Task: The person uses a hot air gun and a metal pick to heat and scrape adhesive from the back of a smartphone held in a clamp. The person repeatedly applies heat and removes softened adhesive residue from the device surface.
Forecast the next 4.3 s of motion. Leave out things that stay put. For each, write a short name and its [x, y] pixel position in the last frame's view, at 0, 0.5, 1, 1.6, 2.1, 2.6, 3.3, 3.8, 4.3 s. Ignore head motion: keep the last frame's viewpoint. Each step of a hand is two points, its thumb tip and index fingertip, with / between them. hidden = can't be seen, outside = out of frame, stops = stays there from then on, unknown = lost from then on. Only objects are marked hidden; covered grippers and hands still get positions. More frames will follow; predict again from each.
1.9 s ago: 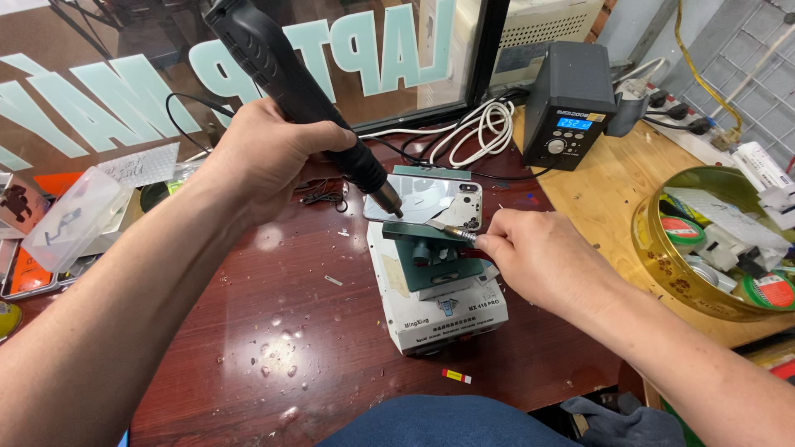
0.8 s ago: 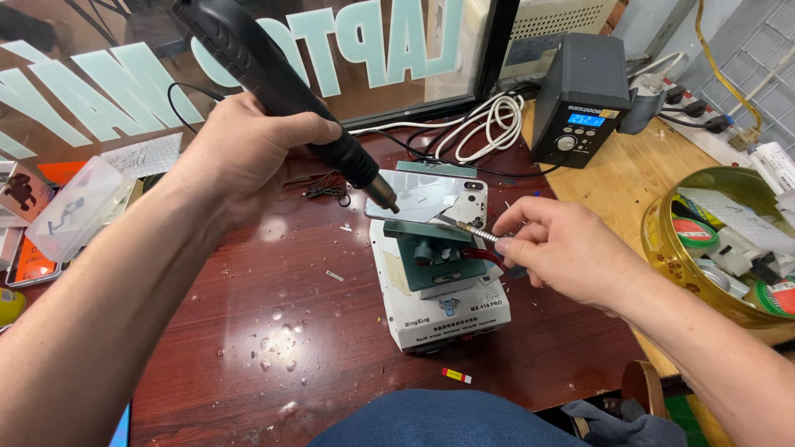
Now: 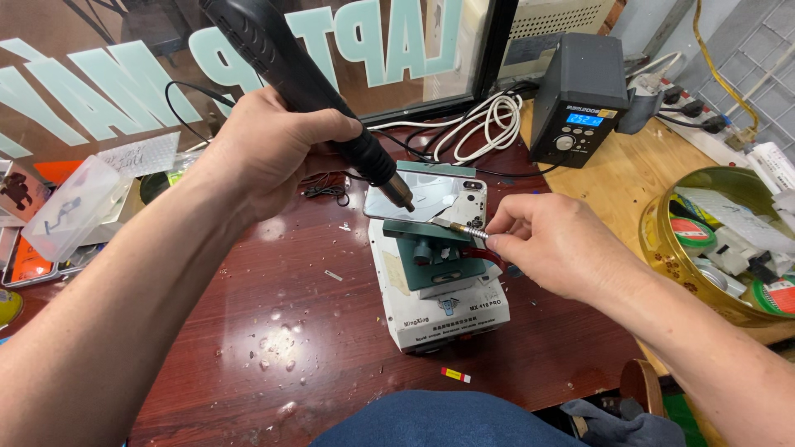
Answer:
black hot air gun: [313, 94] [309, 97] [300, 95] [330, 88] [358, 85] [352, 91] [300, 105] [315, 97] [293, 105]
metal scraping pick: [475, 231] [469, 231] [486, 220] stops
left hand: [353, 122]/[346, 111] [355, 129]/[346, 120] [343, 124]/[335, 115] [372, 117]/[361, 106] [393, 116]/[380, 101] [388, 123]/[374, 107] [344, 141]/[335, 126] [361, 128]/[352, 116] [336, 140]/[322, 125]
right hand: [488, 242]/[498, 240] [488, 246]/[492, 243] [505, 234]/[511, 230] stops

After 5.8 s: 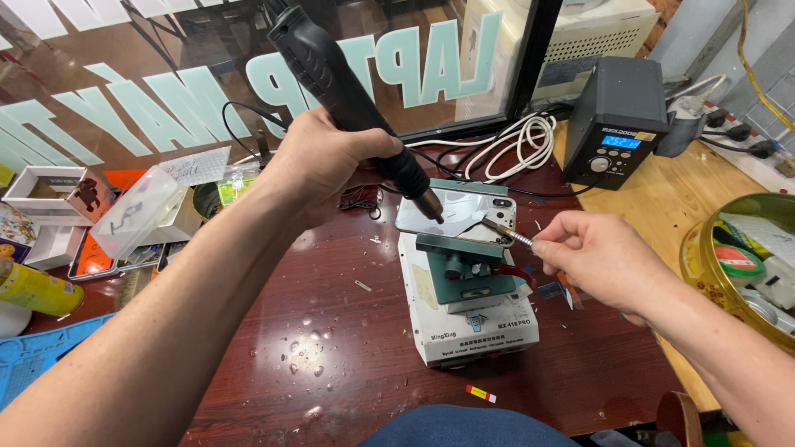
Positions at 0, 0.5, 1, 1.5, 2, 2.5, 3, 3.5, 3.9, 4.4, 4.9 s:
black hot air gun: [354, 112] [340, 112] [364, 106] [342, 120] [339, 119] [337, 123] [338, 125] stops
metal scraping pick: [518, 237] [518, 235] [518, 236] [519, 236] [519, 239] [515, 243] [515, 241] [513, 244] [516, 244] [510, 252] [502, 256]
left hand: [395, 142]/[384, 133] [379, 144]/[368, 132] [402, 133]/[394, 129] [375, 148]/[366, 142] [370, 146]/[361, 138] [371, 150]/[362, 142] stops
right hand: [532, 244]/[538, 257] [533, 244]/[538, 255] [532, 243]/[537, 253] [538, 246]/[538, 252] [538, 254]/[543, 253] [531, 253]/[535, 261] [533, 251]/[536, 260] [532, 258]/[535, 256] [534, 255]/[534, 261] [525, 264]/[533, 262] [514, 267]/[523, 269]

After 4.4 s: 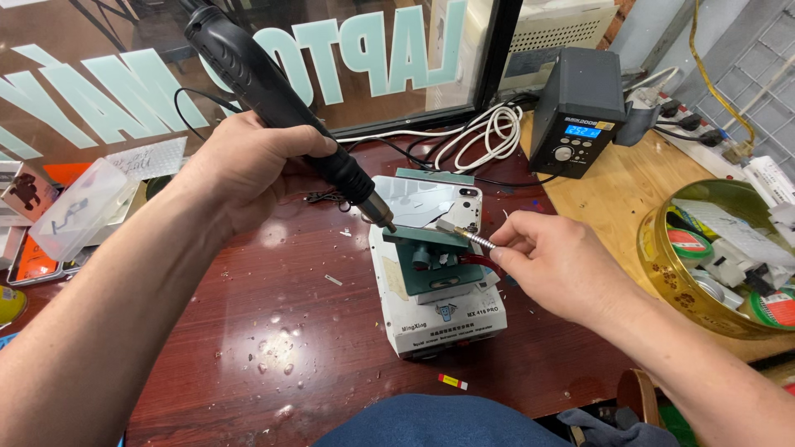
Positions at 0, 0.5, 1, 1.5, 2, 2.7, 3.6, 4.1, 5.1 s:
black hot air gun: [289, 115] [293, 116] [293, 111] [292, 109] [285, 118] [277, 113] [286, 107] [330, 86] [302, 103]
metal scraping pick: [477, 240] [470, 244] [467, 243] [466, 243] [491, 229] [489, 227] [482, 216] [473, 213] [475, 214]
left hand: [327, 144]/[319, 134] [330, 142]/[319, 132] [330, 140]/[319, 130] [329, 134]/[321, 128] [325, 142]/[316, 134] [315, 134]/[310, 128] [320, 131]/[315, 125] [372, 111]/[362, 105] [340, 136]/[330, 122]
right hand: [492, 251]/[499, 249] [481, 254]/[491, 256] [480, 253]/[485, 260] [477, 250]/[481, 261] [508, 243]/[510, 241] [506, 243]/[508, 238] [493, 227]/[496, 223] [488, 223]/[491, 227] [489, 223]/[494, 231]

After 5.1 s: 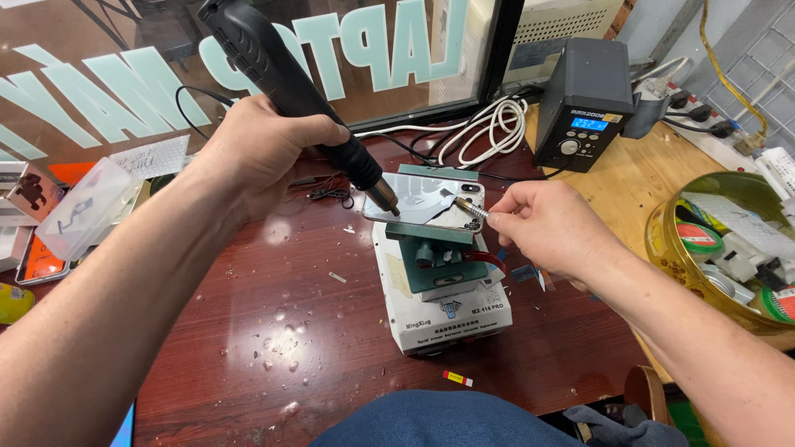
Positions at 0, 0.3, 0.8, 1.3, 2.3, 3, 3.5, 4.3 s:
black hot air gun: [301, 99] [302, 100] [308, 96] [307, 96] [320, 93] [287, 106] [275, 103] [220, 215]
metal scraping pick: [477, 211] [474, 212] [475, 213] [474, 212] [472, 214] [469, 219] [470, 204] [492, 224]
left hand: [340, 133]/[329, 118] [344, 130]/[333, 117] [350, 128]/[337, 114] [346, 126]/[336, 115] [360, 123]/[351, 111] [329, 136]/[319, 120] [320, 129]/[307, 116] [243, 245]/[250, 227]
right hand: [491, 220]/[495, 228] [489, 221]/[491, 229] [490, 225]/[495, 222] [487, 221]/[493, 218] [485, 225]/[490, 224] [478, 224]/[486, 238] [486, 212]/[491, 224] [512, 246]/[511, 233]

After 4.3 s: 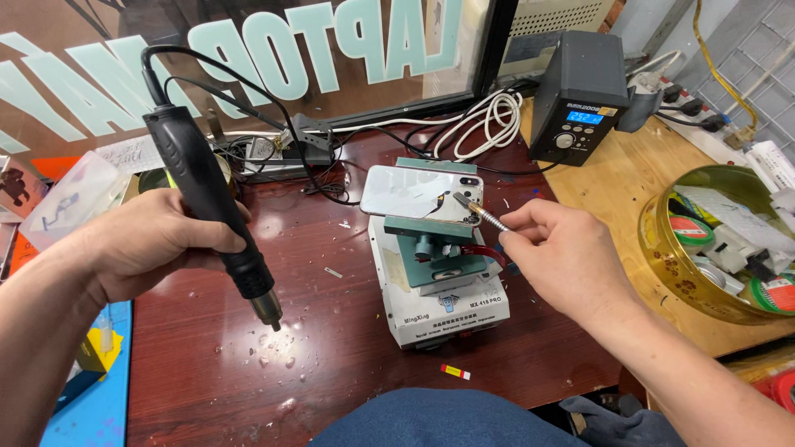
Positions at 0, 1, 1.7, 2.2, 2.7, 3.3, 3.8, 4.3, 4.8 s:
black hot air gun: [214, 211] [352, 74] [371, 60] [368, 62] [364, 60] [365, 75] [364, 68] stops
left hand: [239, 242]/[245, 223] [392, 98]/[380, 87] [407, 81]/[396, 77] [404, 84]/[397, 83] [400, 83]/[388, 76] [397, 100]/[386, 99] [400, 92]/[394, 96] [401, 90]/[391, 82] [400, 91]/[388, 86]
right hand: [510, 239]/[508, 227] [498, 237]/[500, 230] [491, 229]/[497, 228] [494, 231]/[495, 229] [494, 236]/[489, 232] [504, 224]/[504, 220] [502, 232]/[500, 228] [505, 228]/[505, 222] [498, 230]/[493, 228]

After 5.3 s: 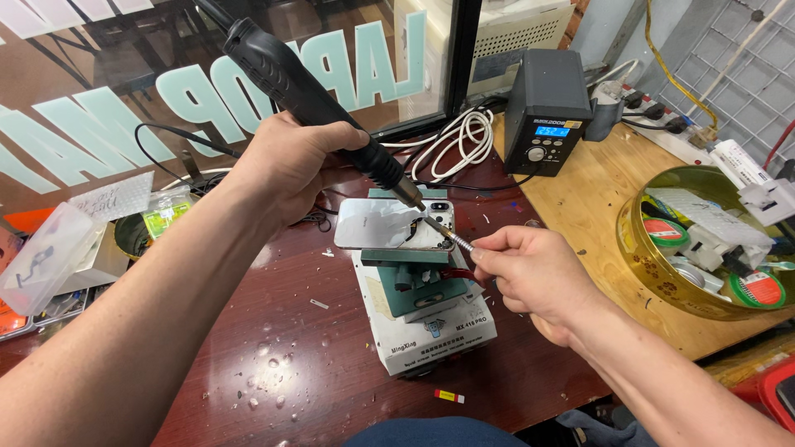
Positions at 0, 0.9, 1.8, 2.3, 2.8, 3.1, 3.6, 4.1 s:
black hot air gun: [323, 114] [324, 116] [326, 116] [313, 110] [313, 106] [320, 108] [320, 110] [218, 214]
metal scraping pick: [460, 241] [466, 236] [461, 236] [474, 234] [468, 239] [463, 239] [460, 242] [460, 234]
left hand: [362, 136]/[356, 132] [361, 136]/[352, 135] [364, 135]/[355, 132] [355, 128]/[347, 125] [350, 114]/[346, 116] [357, 120]/[355, 120] [354, 119]/[353, 123] [249, 228]/[245, 228]
right hand: [480, 256]/[476, 255] [482, 249]/[495, 255] [482, 244]/[489, 254] [490, 252]/[504, 254] [491, 256]/[494, 259] [481, 254]/[484, 260] [473, 253]/[470, 260] [463, 256]/[458, 226]

